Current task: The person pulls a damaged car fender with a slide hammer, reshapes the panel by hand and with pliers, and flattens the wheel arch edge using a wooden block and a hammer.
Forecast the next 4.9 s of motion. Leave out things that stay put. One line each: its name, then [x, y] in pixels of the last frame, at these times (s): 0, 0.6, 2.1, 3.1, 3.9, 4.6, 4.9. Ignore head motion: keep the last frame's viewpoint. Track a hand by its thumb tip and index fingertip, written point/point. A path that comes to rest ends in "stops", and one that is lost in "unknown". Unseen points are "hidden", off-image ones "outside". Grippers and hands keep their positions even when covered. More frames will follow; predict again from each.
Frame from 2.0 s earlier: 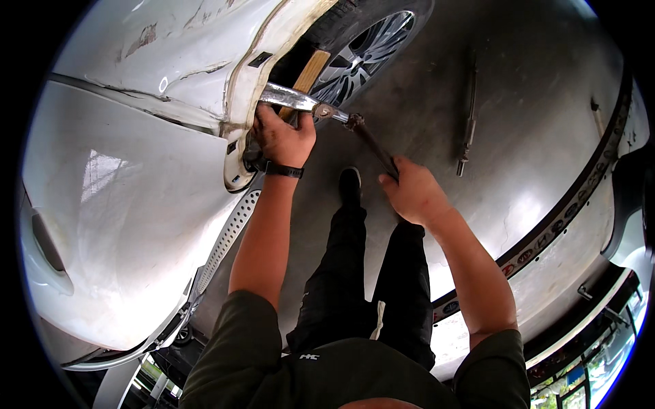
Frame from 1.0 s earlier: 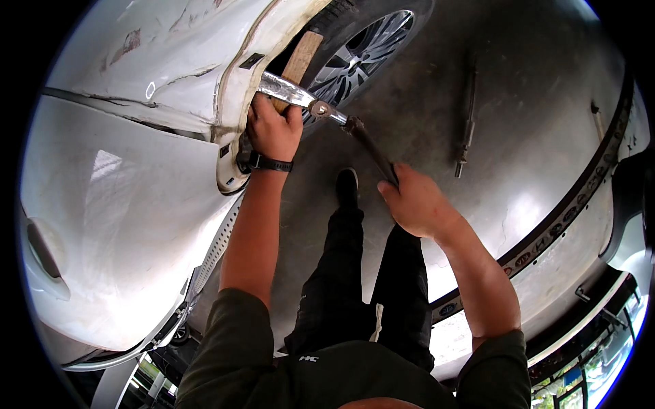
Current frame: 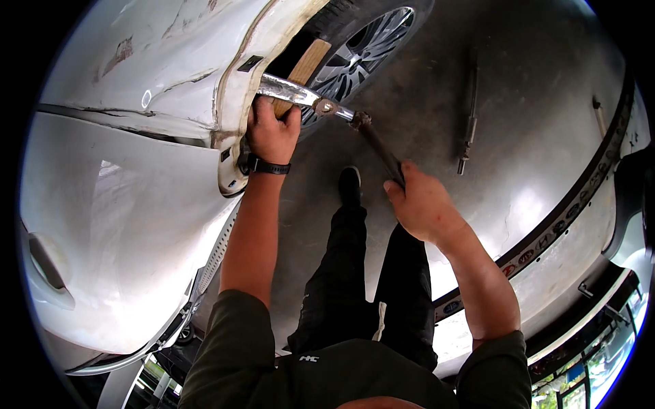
bent metal pry bar: [358, 120] [359, 118] [347, 109] [335, 114] [343, 111] [359, 114] [352, 121]
wooden block: [302, 74] [307, 78] [301, 92] [301, 92] [301, 92] [317, 82] [319, 87]
left hand: [295, 103]/[274, 96] [299, 107]/[281, 96] [361, 102]/[370, 117] [356, 107]/[354, 121] [357, 104]/[359, 119] [278, 111]/[299, 105] [276, 111]/[300, 97]
right hand: [395, 184]/[409, 181] [395, 183]/[407, 180] [387, 176]/[393, 163] [388, 178]/[393, 172] [392, 174]/[397, 171] [395, 184]/[406, 180] [389, 189]/[401, 183]

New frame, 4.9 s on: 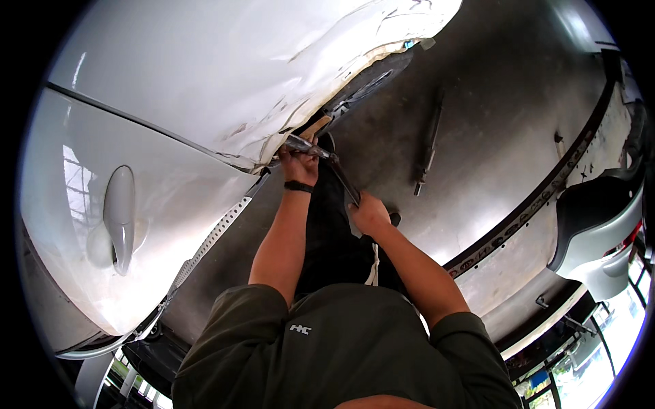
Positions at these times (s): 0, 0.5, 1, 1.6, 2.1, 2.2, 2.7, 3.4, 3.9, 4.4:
bent metal pry bar: [333, 157] [332, 155] [333, 153] [327, 151] [328, 150] [326, 148] [328, 146] [326, 139] [337, 156] [340, 151]
left hand: [280, 143]/[298, 135] [279, 142]/[296, 134] [278, 139]/[295, 132] [344, 157]/[345, 162] [342, 155]/[345, 160] [342, 154]/[344, 160] [350, 160]/[350, 168] [351, 170]/[347, 171] [337, 159]/[339, 163] [280, 148]/[291, 149]
right hand: [353, 206]/[362, 202] [355, 203]/[364, 200] [352, 201]/[361, 200] [352, 196]/[357, 191] [348, 195]/[354, 192] [350, 191]/[355, 187] [347, 193]/[356, 183] [353, 186]/[356, 185] [357, 203]/[362, 197] [357, 198]/[364, 193]

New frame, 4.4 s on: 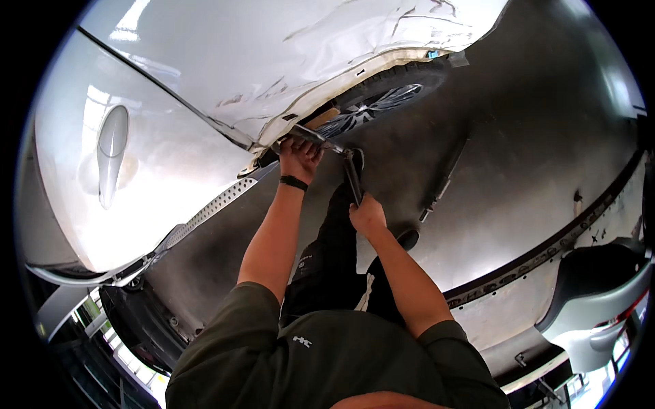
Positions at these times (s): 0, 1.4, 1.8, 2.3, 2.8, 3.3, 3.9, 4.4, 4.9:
bent metal pry bar: [347, 153] [422, 357] [393, 353] stops
wooden block: [320, 120] [421, 308] [433, 343] [432, 327] hidden hidden [414, 342] stops
white rear car door: [113, 189] [113, 189] [113, 189] [113, 189] [57, 232] [103, 338] [204, 374] [203, 352] [199, 337]
left hand: [290, 137]/[301, 141] [424, 289]/[416, 287] [427, 337]/[428, 327] [242, 158]/[229, 140] [105, 127]/[108, 132] [184, 342]/[186, 328] outside outside [267, 407]/[269, 403]
right hand: [355, 206]/[364, 203] [397, 346]/[397, 351] [413, 339]/[420, 335] [419, 326]/[427, 325] [482, 269]/[481, 262] [504, 223]/[501, 220] [498, 171]/[496, 173] [389, 168]/[393, 169] [262, 199]/[266, 200]

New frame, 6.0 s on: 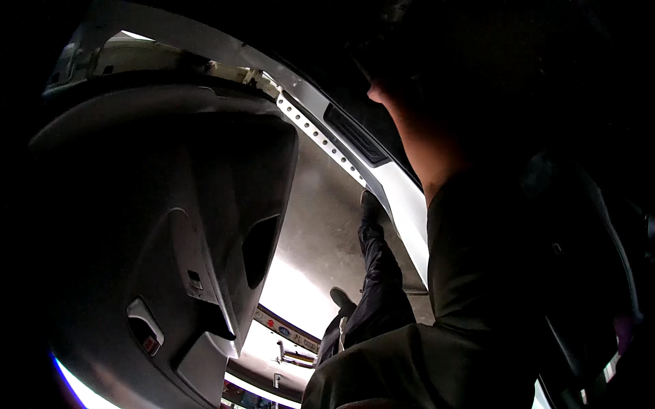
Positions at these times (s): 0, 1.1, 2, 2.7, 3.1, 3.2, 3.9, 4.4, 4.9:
white rear car door: [174, 256] [144, 230] [165, 319] outside outside outside stops
pair of metal hammers: [366, 67] [367, 130] [378, 322] [382, 344] [375, 346] [373, 348] [371, 350] [364, 359] [331, 385]
left hand: [215, 352]/[217, 343] [211, 338]/[212, 328] [184, 330]/[184, 317] [236, 333]/[234, 322] [326, 375]/[332, 362] [330, 366]/[333, 355] [289, 326]/[288, 320] [330, 269]/[328, 274] [420, 301]/[417, 301]
right hand: [371, 83]/[370, 66] [362, 162]/[362, 163] [374, 325]/[374, 327] [373, 347]/[375, 344] [366, 351]/[368, 347] [364, 351]/[366, 348] [361, 356]/[363, 351] [355, 359]/[355, 358] [323, 385]/[322, 384]

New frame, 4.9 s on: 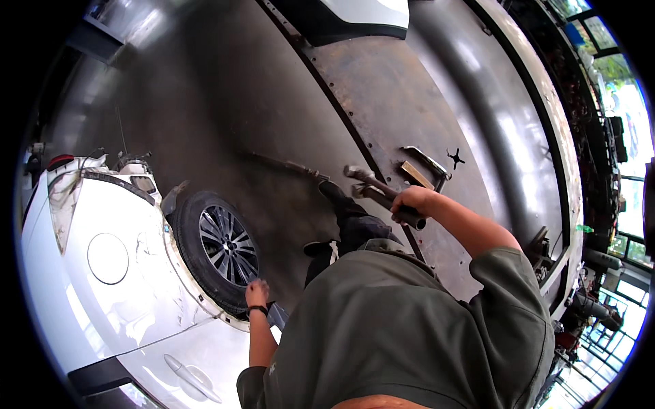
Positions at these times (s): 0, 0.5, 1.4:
pair of metal hammers: [385, 195] [416, 113] [396, 118]
left hand: [251, 281]/[253, 282] [280, 270]/[282, 270] [285, 269]/[285, 269]
right hand: [393, 208]/[394, 211] [409, 127]/[411, 129] [379, 128]/[381, 133]

